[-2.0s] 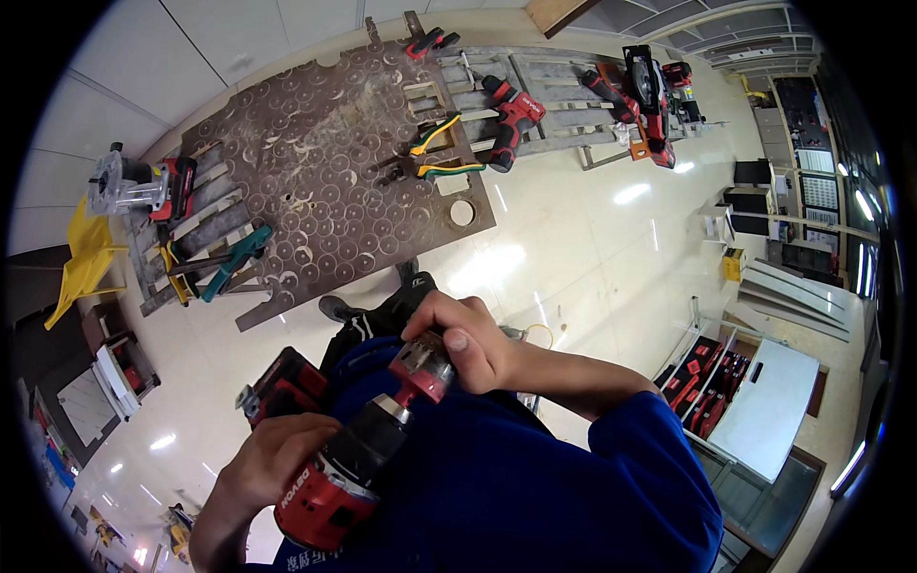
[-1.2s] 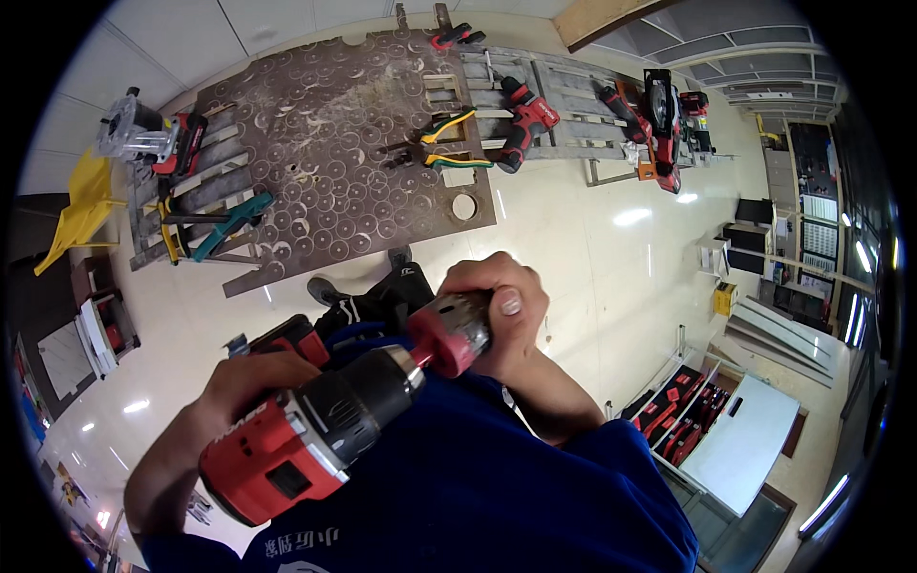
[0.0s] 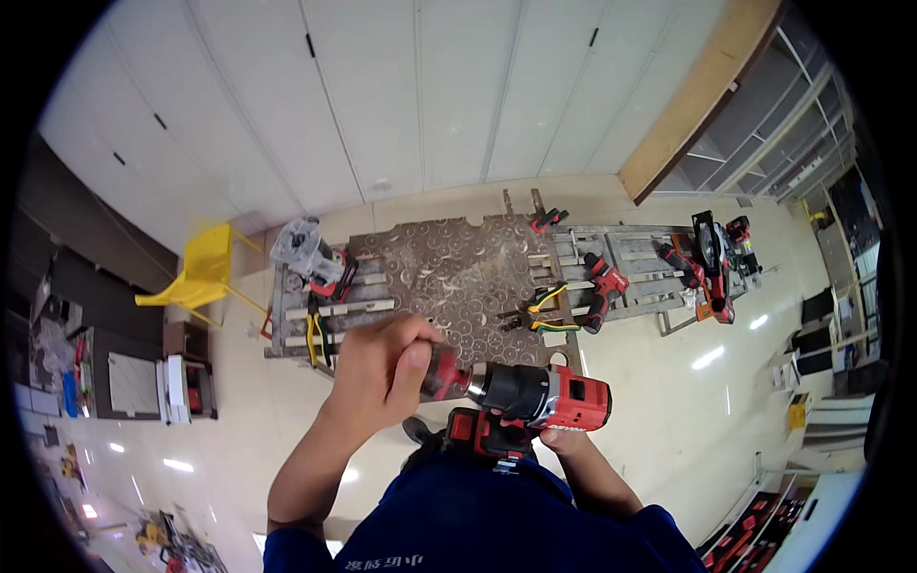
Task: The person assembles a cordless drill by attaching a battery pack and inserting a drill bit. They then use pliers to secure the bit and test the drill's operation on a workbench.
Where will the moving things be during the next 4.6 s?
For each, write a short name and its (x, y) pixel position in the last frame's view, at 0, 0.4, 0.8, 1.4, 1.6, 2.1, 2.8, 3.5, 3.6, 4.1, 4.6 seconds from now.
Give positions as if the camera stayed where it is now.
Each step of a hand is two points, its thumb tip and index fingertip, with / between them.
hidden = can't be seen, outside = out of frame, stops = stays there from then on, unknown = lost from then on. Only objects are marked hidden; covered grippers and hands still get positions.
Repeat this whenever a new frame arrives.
red cordless drill with hole saw: (527, 401) (539, 397) (539, 400) (554, 422) (566, 416) (600, 371) (658, 376) (632, 399) (627, 399) (548, 350) (629, 366)
round wooden plug: hidden hidden hidden hidden (375, 391) (434, 356) (461, 289) stops
left hand: (435, 344)/(432, 333) (438, 380)/(432, 350) (446, 396)/(424, 361) (448, 368)/(435, 375) (360, 348)/(367, 360) (445, 359)/(428, 339) (469, 301)/(458, 275) (456, 426)/(457, 408) (440, 481)/(439, 470) (412, 461)/(407, 453) (386, 456)/(386, 451)
right hand: (545, 437)/(511, 384) (537, 431)/(517, 400) (550, 442)/(511, 425) (533, 457)/(533, 417) (554, 427)/(555, 407) (586, 396)/(572, 376) (635, 402)/(626, 389) (618, 422)/(617, 409) (617, 422)/(614, 411) (560, 377)/(553, 360) (621, 388)/(623, 363)

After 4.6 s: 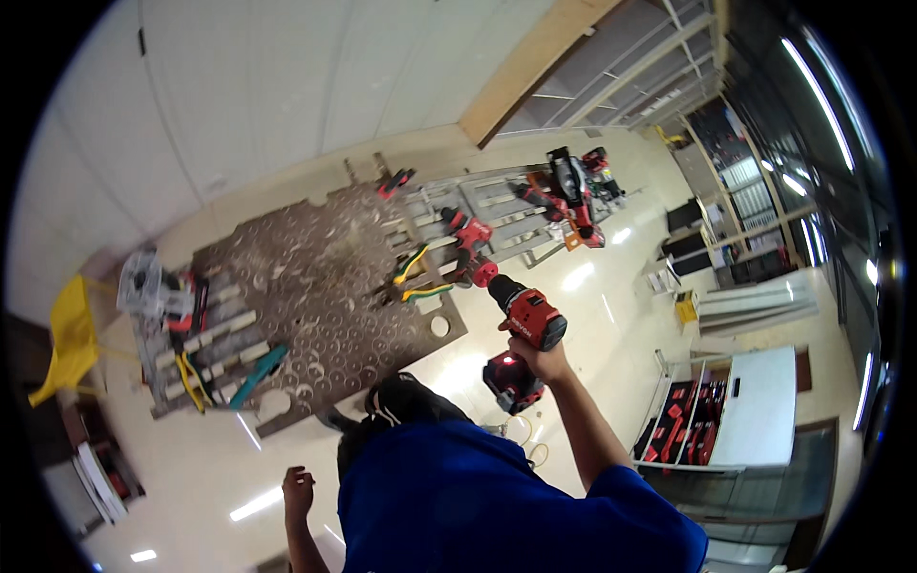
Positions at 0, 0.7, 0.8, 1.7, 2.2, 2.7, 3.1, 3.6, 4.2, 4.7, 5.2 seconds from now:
red cordless drill with hole saw: (526, 327) (496, 201) (494, 202) (493, 219) (501, 217) stops
left hand: (307, 475)/(303, 469) (368, 462)/(366, 460) (371, 461)/(369, 460) (409, 439)/(403, 437) (386, 406)/(372, 398) (439, 572)/(458, 545) (454, 552)/(477, 513) (520, 495)/(538, 441) (278, 468)/(261, 448) (371, 384)/(363, 355) (426, 394)/(420, 388)
right hand: (516, 343)/(510, 318) (500, 213)/(496, 185) (497, 214)/(493, 186) (507, 234)/(494, 207) (514, 219)/(505, 191) unknown

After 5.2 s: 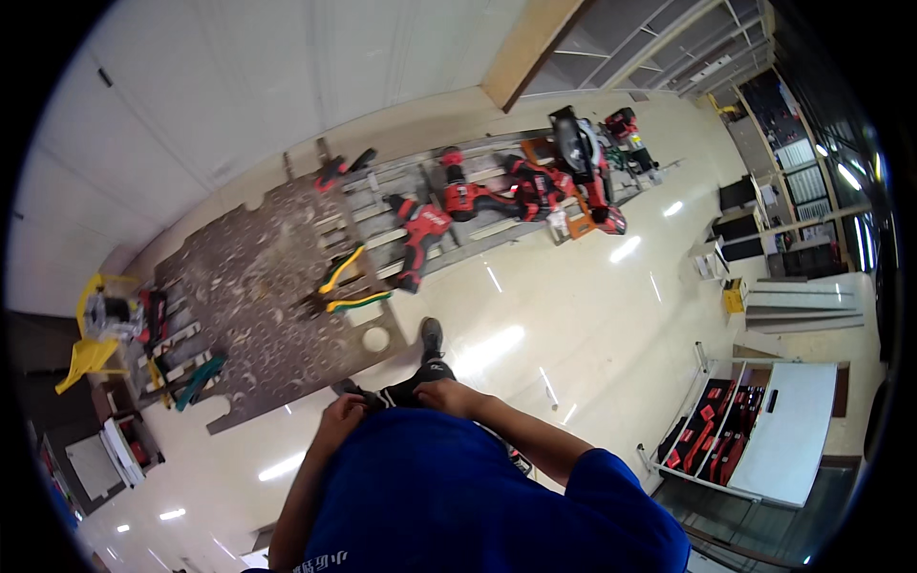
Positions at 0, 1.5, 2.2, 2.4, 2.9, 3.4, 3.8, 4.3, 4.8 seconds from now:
red and black cordless power tool: (537, 176) (528, 178) (520, 173) (501, 160) (492, 164) (508, 167) (504, 160) stops
orange template jig: (566, 203) (581, 201) (567, 192) (565, 198) (568, 182) stops
cordless circular saw: (585, 163) (585, 163) (585, 163) (585, 163) (585, 163) (585, 163) (585, 163) (566, 169) (564, 166)
left hand: (362, 409)/(361, 399) (491, 173)/(509, 163) (491, 179)/(500, 162) (480, 176)/(488, 156) (473, 185)/(470, 161) (482, 190)/(484, 173) (474, 207)/(483, 193) (485, 291)/(483, 283) (518, 287)/(516, 280)
right hand: (423, 398)/(416, 392) (570, 232)/(566, 230) (575, 242)/(568, 244) (572, 243)/(565, 243) (576, 245)/(569, 247) (565, 261)/(553, 261) (631, 208)/(627, 206) (594, 189)/(592, 185) (589, 181)/(587, 185)

